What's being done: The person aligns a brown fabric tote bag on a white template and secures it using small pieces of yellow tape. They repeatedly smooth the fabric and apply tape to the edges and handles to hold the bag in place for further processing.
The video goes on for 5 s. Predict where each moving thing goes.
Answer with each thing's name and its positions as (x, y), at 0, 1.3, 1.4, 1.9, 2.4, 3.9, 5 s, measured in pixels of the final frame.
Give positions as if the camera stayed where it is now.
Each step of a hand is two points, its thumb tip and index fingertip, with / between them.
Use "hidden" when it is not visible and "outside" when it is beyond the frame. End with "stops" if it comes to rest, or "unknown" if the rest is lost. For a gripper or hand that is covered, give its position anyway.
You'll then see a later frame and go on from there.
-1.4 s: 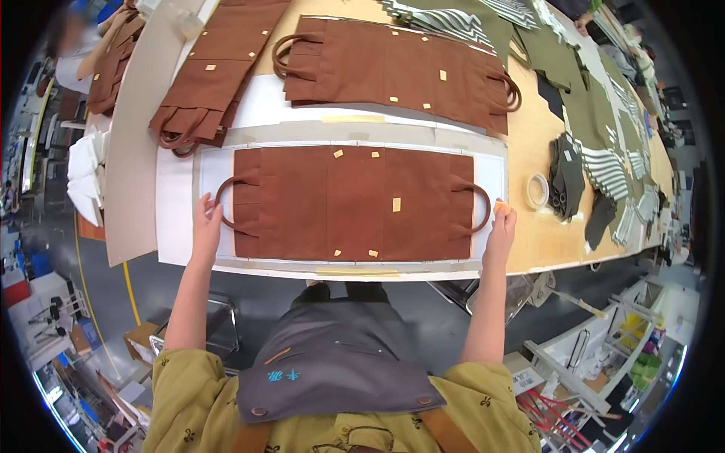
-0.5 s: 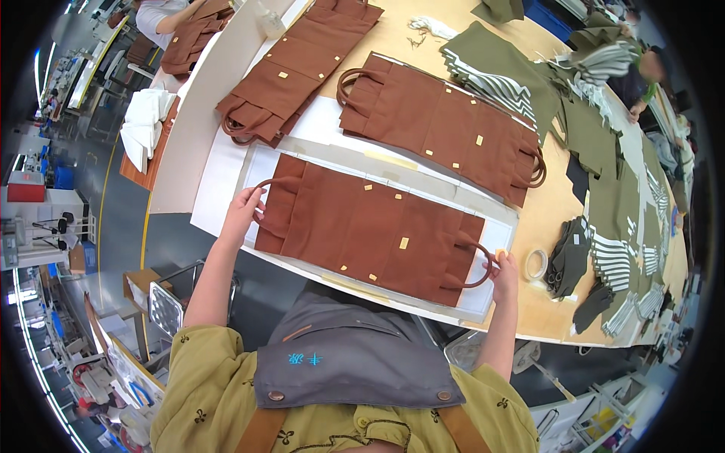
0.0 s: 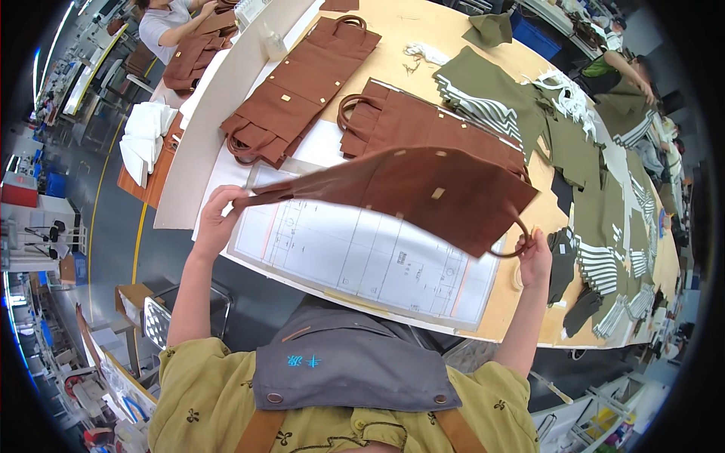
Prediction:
brown tote bag with white-striped lining: (391, 183) (373, 237) (365, 212) (318, 89) (309, 80) stops
brown tote bag with yellow tabs: (436, 128) (436, 128) (436, 128) (436, 128) (436, 128) (436, 128) (452, 139)
orange tailor's chalk: (535, 233) (508, 217) (507, 176) outside (370, 16) (525, 223) (547, 176)
left hand: (242, 206)/(242, 199) (252, 227)/(261, 231) (234, 207)/(244, 211) (215, 148)/(222, 148) (229, 146)/(236, 145) (270, 149)/(272, 143) (358, 81)/(361, 92)
right hand: (538, 231)/(531, 233) (511, 214)/(504, 216) (510, 172)/(501, 172) (412, 0)/(406, 5) (372, 10)/(373, 16) (528, 221)/(521, 220) (551, 173)/(545, 174)

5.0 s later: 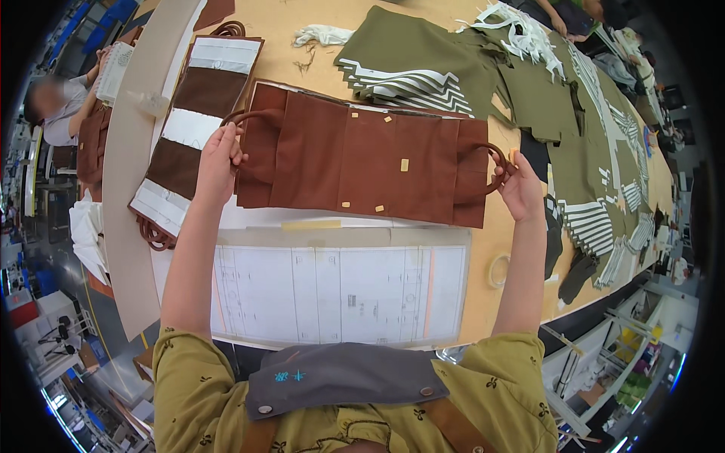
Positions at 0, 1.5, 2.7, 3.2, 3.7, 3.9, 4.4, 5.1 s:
brown tote bag with yellow tabs: (367, 160) (395, 159) (363, 167) (356, 169) (201, 213) (200, 205) (132, 225) (223, 208)
orange tailor's chalk: (513, 156) (489, 203) hidden hidden hidden hidden hidden hidden
left hand: (230, 126)/(241, 135) (446, 174)/(446, 184) (472, 265)/(466, 250) (373, 244)/(384, 220) (285, 245)/(289, 231) (316, 254)/(329, 246) (335, 227)/(342, 211) (316, 215)/(322, 196)
right hand: (517, 152)/(510, 153) (504, 196)/(510, 202) (527, 231)/(481, 178) (447, 218)/(457, 180) (384, 212)/(421, 4) (246, 84)/outside (79, 174)/(148, 16) unknown

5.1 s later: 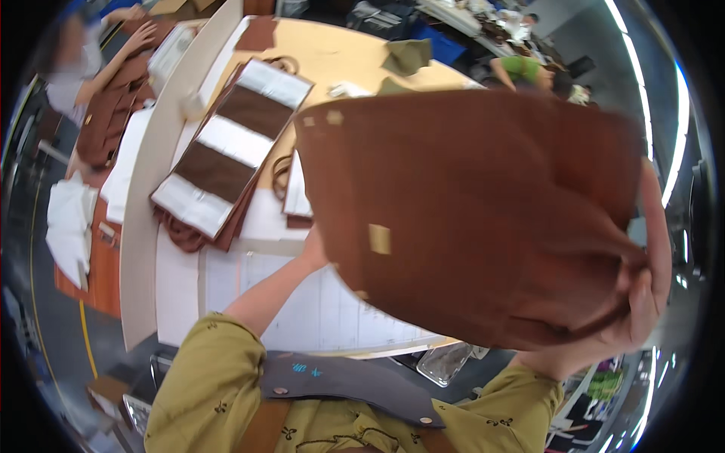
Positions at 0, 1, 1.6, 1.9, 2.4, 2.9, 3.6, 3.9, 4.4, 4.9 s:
brown tote bag with yellow tabs: (340, 198) (374, 289) (374, 289) (374, 289) (374, 289) (374, 289) (374, 289) (376, 293) (371, 288) (331, 321)
left hand: (344, 234)/(346, 220) (269, 315)/(273, 309) (170, 232)/(173, 242) (170, 237)/(168, 257) (171, 249)/(172, 263) (169, 251)/(173, 264) (254, 281)/(252, 274) (261, 280)/(257, 272) (253, 273)/(252, 274) (195, 318)/(198, 317)
right hand: (648, 268)/(640, 175) (464, 290)/(464, 275) (329, 113)/(336, 106) (312, 89)/(317, 90) (300, 56)/(298, 56) (315, 85)/(318, 83) (464, 299)/(463, 296) (458, 293)/(461, 293) (451, 288)/(455, 288) (423, 313)/(428, 302)

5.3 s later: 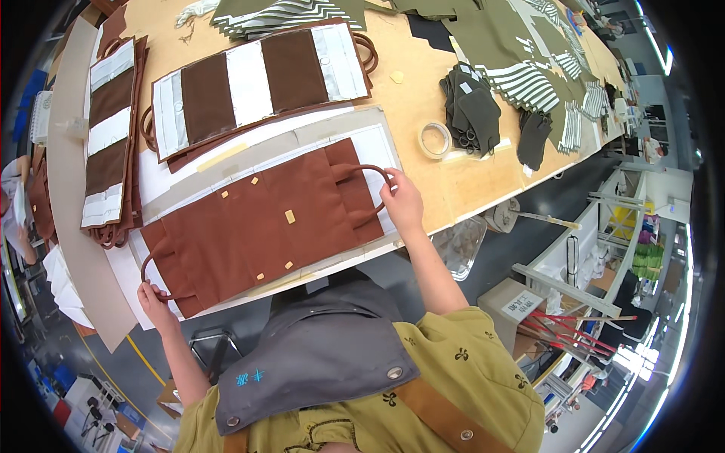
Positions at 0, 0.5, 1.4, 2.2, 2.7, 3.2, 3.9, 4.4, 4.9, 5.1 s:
brown tote bag with yellow tabs: (258, 229) (251, 231) (255, 229) (258, 226) (252, 228) (252, 227) (252, 229) (250, 226) (245, 220) (245, 220)
left hand: (143, 283)/(149, 280) (143, 274)/(148, 272) (151, 275)/(155, 270) (152, 275)/(153, 272) (214, 234)/(200, 215) (190, 230)/(178, 209) (209, 241)/(195, 216) (221, 246)/(213, 220) (215, 248)/(207, 222) (233, 237)/(222, 209)
right hand: (385, 186)/(387, 170) (378, 187)/(377, 171) (380, 185)/(379, 169) (386, 184)/(384, 168) (386, 183)/(383, 168) (388, 183)/(385, 167) (392, 183)/(389, 166) (393, 183)/(389, 165) (418, 162)/(430, 147) (440, 147)/(455, 134)

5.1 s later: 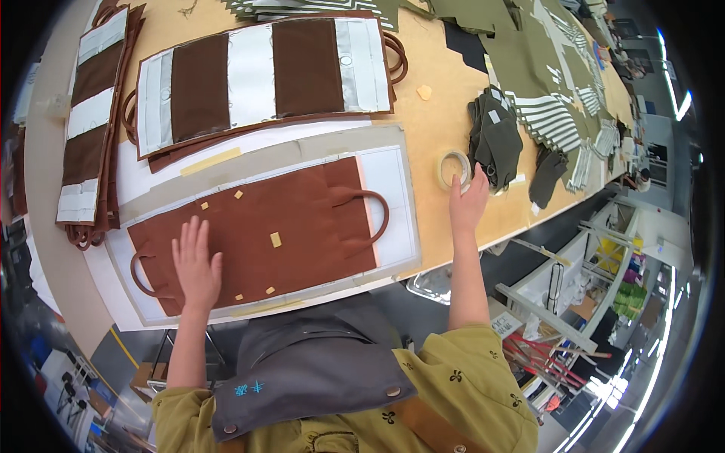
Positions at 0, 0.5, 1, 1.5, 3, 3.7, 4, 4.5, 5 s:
brown tote bag with yellow tabs: (240, 247) (240, 247) (240, 247) (240, 247) (240, 247) (240, 247) (248, 236) stops
orange tailor's chalk: (425, 92) (425, 92) (425, 92) (424, 93) (359, 166) (359, 165) (357, 178) (353, 179) (351, 176)
left hand: (218, 253)/(207, 222) (337, 204)/(339, 169) (335, 206)/(337, 171) (337, 206)/(340, 171) (323, 205)/(329, 179) (289, 196)/(279, 170) (285, 197)/(267, 176) (280, 194)/(266, 190) (279, 190)/(267, 187)
right hand: (455, 178)/(474, 166) (458, 184)/(471, 171) (461, 178)/(473, 165) (419, 98)/(434, 91) (357, 177)/(363, 165) (357, 180)/(364, 163) (353, 193)/(357, 176) (351, 195)/(354, 177) (349, 191)/(351, 174)

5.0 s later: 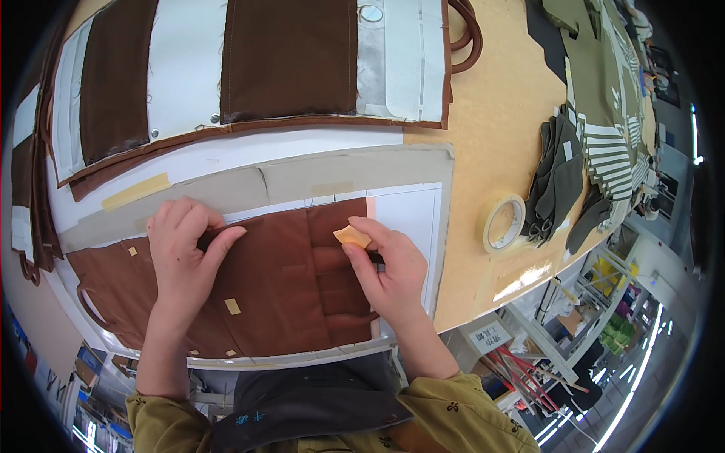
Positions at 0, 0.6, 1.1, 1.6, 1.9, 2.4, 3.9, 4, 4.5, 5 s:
brown tote bag with yellow tabs: (202, 297) (203, 297) (204, 298) (204, 298) (204, 297) (207, 297) (165, 285) stops
orange tailor's chalk: (352, 237) (352, 238) (352, 236) (353, 231) (356, 235) (353, 232) (361, 214) (359, 214) (356, 215) (353, 213)
left hand: (237, 233)/(216, 231) (237, 233)/(216, 232) (236, 231)/(215, 232) (235, 229)/(215, 230) (237, 230)/(217, 230) (237, 230)/(218, 231) (318, 274)/(318, 228) (319, 275)/(318, 227) (323, 273)/(323, 215) (322, 273)/(322, 214)
right hand: (346, 245)/(354, 222) (347, 247)/(354, 223) (346, 245)/(355, 220) (346, 242)/(357, 217) (349, 244)/(359, 219) (346, 241)/(356, 217) (350, 223)/(364, 203) (350, 223)/(363, 204) (348, 223)/(360, 201) (346, 221)/(358, 200)

